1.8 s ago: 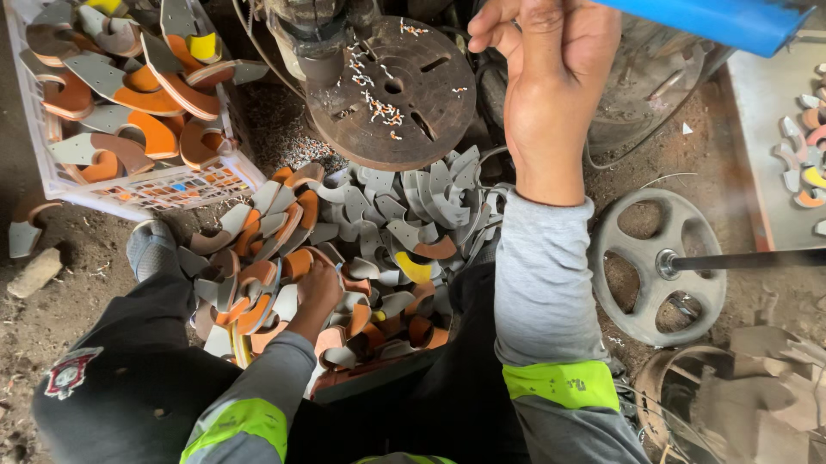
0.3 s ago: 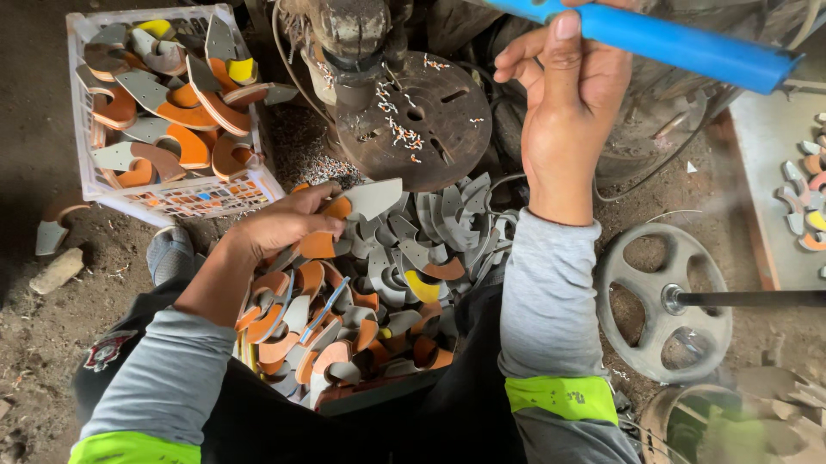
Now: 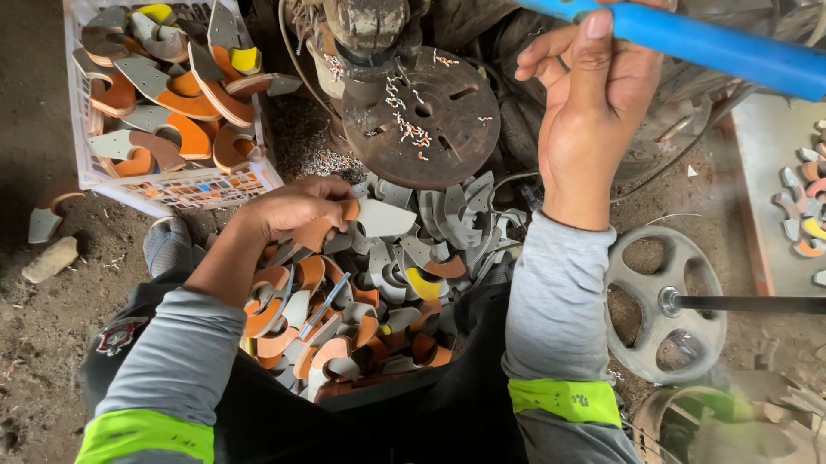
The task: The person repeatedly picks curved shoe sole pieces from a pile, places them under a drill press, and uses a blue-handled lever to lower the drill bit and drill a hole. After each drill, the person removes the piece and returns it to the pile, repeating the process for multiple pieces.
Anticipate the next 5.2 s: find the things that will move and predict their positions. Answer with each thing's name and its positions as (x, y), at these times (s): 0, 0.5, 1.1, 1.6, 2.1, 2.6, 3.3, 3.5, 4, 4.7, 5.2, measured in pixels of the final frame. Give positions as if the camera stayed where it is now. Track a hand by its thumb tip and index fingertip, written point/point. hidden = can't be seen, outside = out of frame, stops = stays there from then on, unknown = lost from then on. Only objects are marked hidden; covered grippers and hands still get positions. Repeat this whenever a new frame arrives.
blue drill press lever: (671, 39) (738, 36) (771, 54) (733, 37) outside outside (636, 24) (635, 24) (660, 16) (620, 69) (506, 117)
curved orange and gray sole piece: (355, 214) (381, 236) (407, 271) (362, 200) (332, 164) (330, 158) stops
left hand: (344, 223)/(358, 214) (386, 247)/(384, 241) (424, 277)/(423, 276) (368, 197)/(371, 200) (340, 155)/(351, 148) (337, 150)/(350, 135) (338, 147)/(349, 131) (337, 146)/(350, 134) (333, 146)/(345, 133) (334, 149)/(343, 135) (341, 149)/(340, 159)
right hand: (599, 23)/(605, 7) (605, 18)/(598, 12) (594, 26)/(584, 26) (607, 17)/(598, 15) outside outside (621, 15)/(617, 6) (615, 15)/(612, 9) (626, 5)/outside (611, 42)/(600, 39) (538, 137)/(521, 129)

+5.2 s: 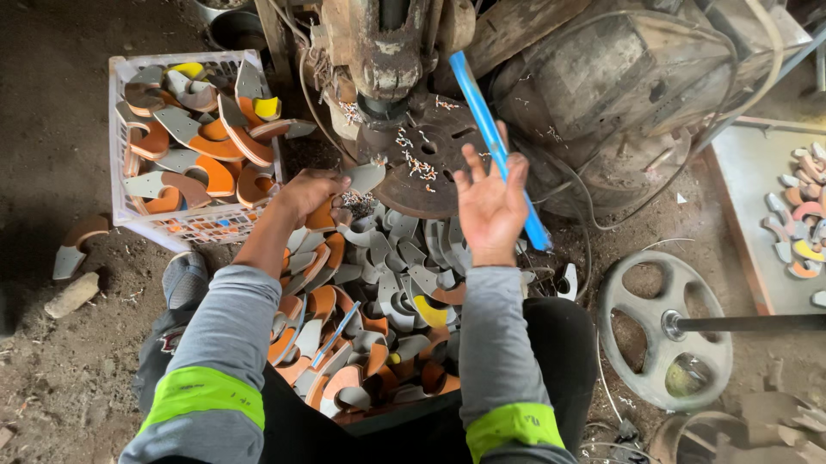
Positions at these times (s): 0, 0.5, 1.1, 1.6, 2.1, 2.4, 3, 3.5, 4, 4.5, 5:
blue drill press lever: (498, 150) (615, 60) (612, 65) (605, 79) (604, 83) (597, 97) (579, 96) (622, 29) (615, 69) (596, 102) (505, 152)
curved orange and gray sole piece: (345, 188) (354, 181) (354, 176) (353, 174) (353, 174) (354, 174) (356, 175) (353, 164) (350, 164) (351, 164) (353, 170)
left hand: (350, 182)/(349, 191) (356, 181)/(359, 187) (360, 177)/(361, 184) (361, 174)/(361, 183) (362, 174)/(363, 184) (363, 175)/(363, 184) (355, 173)/(358, 184) (355, 166)/(357, 175) stops
right hand: (527, 165)/(512, 159) (579, 51)/(574, 44) (579, 58)/(574, 51) (576, 69)/(572, 64) (577, 72)/(572, 69) (577, 92)/(568, 95) (585, 95)/(572, 96) (604, 34)/(607, 13) (593, 66)/(591, 50) (580, 96)/(581, 86) (540, 165)/(520, 170)

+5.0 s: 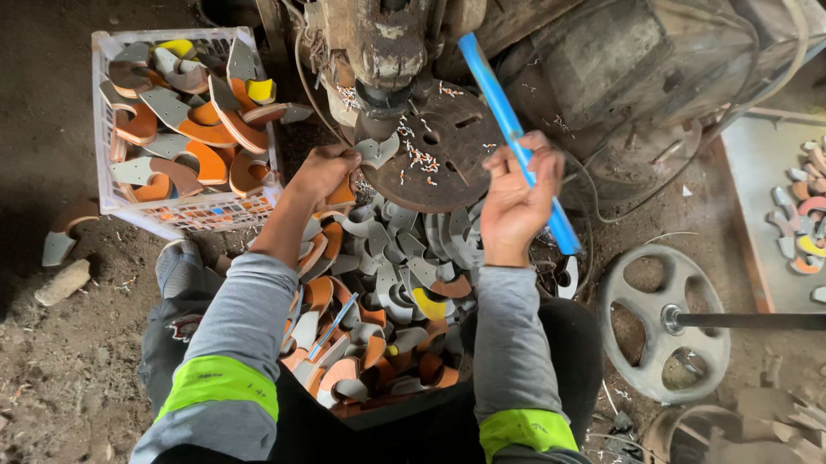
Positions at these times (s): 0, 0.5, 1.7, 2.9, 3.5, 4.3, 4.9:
blue drill press lever: (519, 144) (565, 21) (638, 86) (640, 76) (605, 74) (647, 13) (630, 8)
curved orange and gray sole piece: (356, 161) (359, 183) (229, 159) (178, 112) stops
curved orange and gray sole piece: hidden hidden hidden (437, 328) (339, 227) (341, 176) (338, 172)
left hand: (362, 154)/(365, 163) (359, 180)/(362, 184) (203, 158)/(209, 160) (444, 356)/(448, 326) (341, 222)/(344, 221) (343, 166)/(342, 182) (340, 163)/(343, 172)
right hand: (556, 160)/(533, 164) (641, 16)/(637, 14) (592, 71)/(601, 66) (587, 58)/(598, 47) (585, 65)/(592, 62) (598, 53)/outside (609, 54)/outside

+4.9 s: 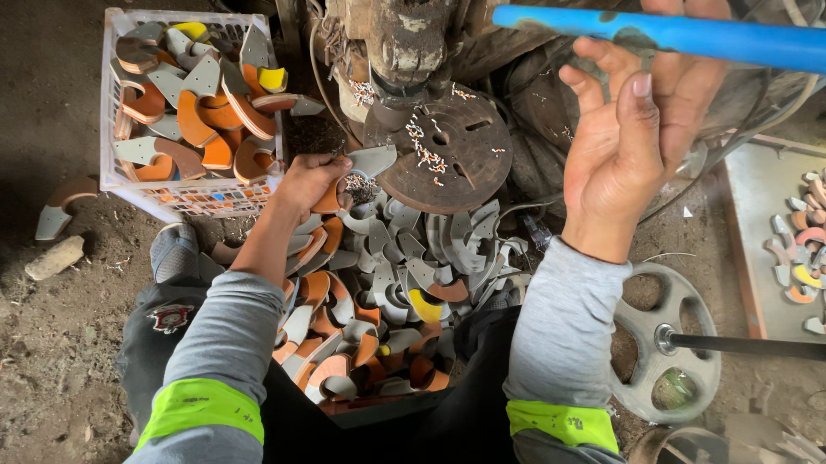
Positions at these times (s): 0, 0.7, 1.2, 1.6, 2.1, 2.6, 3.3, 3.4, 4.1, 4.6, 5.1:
blue drill press lever: (661, 34) (654, 86) (654, 88) (578, 143) (641, 105) (656, 49) (648, 91) (650, 92) (653, 99) (517, 147) (689, 65)
curved orange and gray sole piece: (347, 171) (348, 171) (349, 170) (348, 171) (351, 174) (366, 164) (367, 162) (368, 162) (370, 161) (372, 160) (366, 233)
left hand: (349, 163)/(352, 172) (351, 163)/(354, 172) (351, 162)/(353, 172) (352, 161)/(353, 172) (349, 166)/(351, 177) (366, 158)/(366, 173) (369, 154)/(368, 173) (369, 155)/(368, 173) (370, 154)/(370, 170) (373, 152)/(373, 160) (363, 227)/(362, 226)
right hand: (637, 77)/(709, 19) (634, 91)/(658, 67) (637, 95)/(657, 77) (610, 150)/(593, 153) (655, 116)/(639, 119) (664, 59)/(669, 44) (642, 96)/(648, 86) (641, 98)/(649, 86) (642, 111)/(647, 100) (553, 178)/(538, 176) (652, 76)/(661, 54)

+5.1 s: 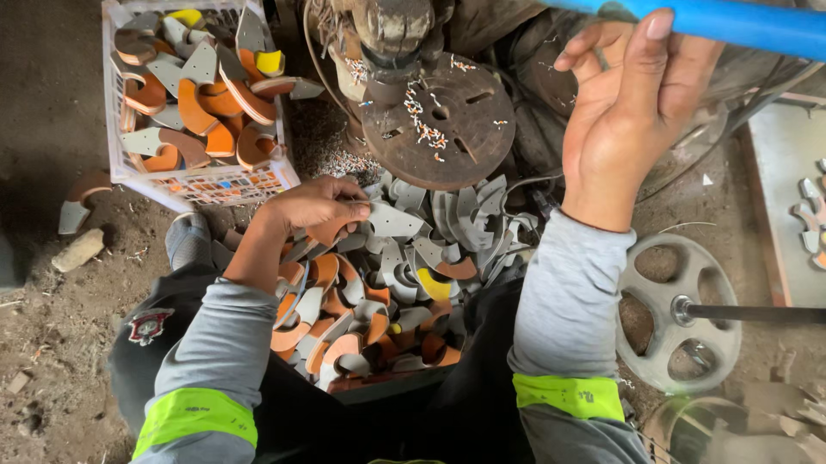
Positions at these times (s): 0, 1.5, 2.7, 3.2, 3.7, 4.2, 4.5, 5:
blue drill press lever: (697, 15) (743, 61) (684, 47) (711, 60) (658, 44) (664, 46) (662, 45) (668, 41)
curved orange and gray sole piece: (366, 217) (181, 79) (179, 94) stops
curved brown and gray sole piece: hidden hidden hidden (298, 271) (367, 223) (372, 209) (370, 206) (391, 240)
left hand: (366, 213)/(365, 212) (227, 128)/(224, 110) (332, 203)/(339, 186) (303, 261)/(293, 266) (355, 232)/(358, 234) (360, 213)/(368, 215) (359, 213)/(368, 211) (386, 252)/(385, 243)
right hand: (657, 31)/(667, 7) (668, 49)/(672, 48) (637, 47)/(641, 34) (634, 47)/(635, 36) (633, 50)/(660, 15) (644, 45)/(653, 32) (643, 46)/(657, 29) (649, 45)/(668, 18)

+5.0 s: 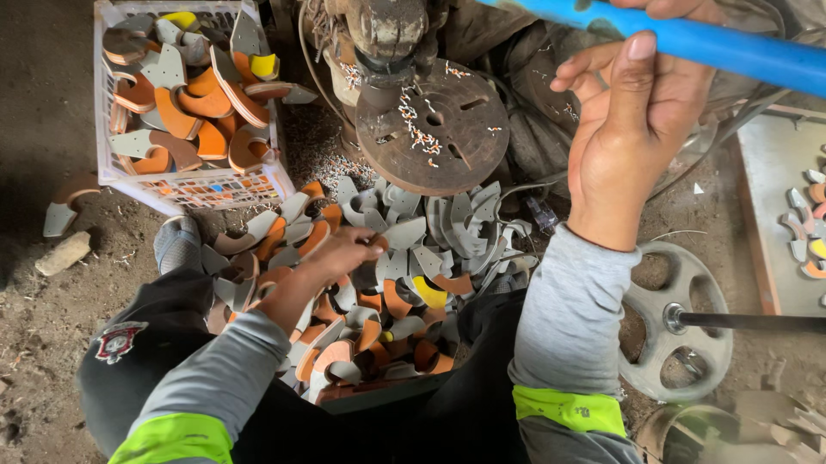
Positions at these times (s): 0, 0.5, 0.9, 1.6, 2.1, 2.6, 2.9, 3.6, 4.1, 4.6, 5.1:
blue drill press lever: (665, 35) (726, 44) (734, 51) (711, 39) (757, 58) (708, 33) (653, 17) (649, 3) outside outside outside
curved brown and gray sole piece: (385, 240) (378, 276) (385, 280) (386, 278) (385, 277) (365, 196) (342, 166) (349, 164) (346, 158) (333, 191) (337, 206)
left hand: (379, 252)/(378, 242) (388, 284)/(390, 285) (392, 287)/(384, 281) (392, 287)/(383, 280) (387, 288)/(390, 288) (356, 196)/(364, 198) (342, 169)/(341, 171) (349, 161)/(351, 169) (348, 155)/(351, 160) (336, 193)/(336, 188) (334, 207)/(338, 207)
right hand: (645, 39)/(664, 11) (637, 37)/(640, 27) (631, 40)/(637, 30) (640, 39)/(643, 20) (631, 40)/(634, 35) (644, 29)/(658, 13) (654, 30)/(676, 2) (663, 18)/outside (667, 16)/outside (674, 17)/outside (674, 18)/outside

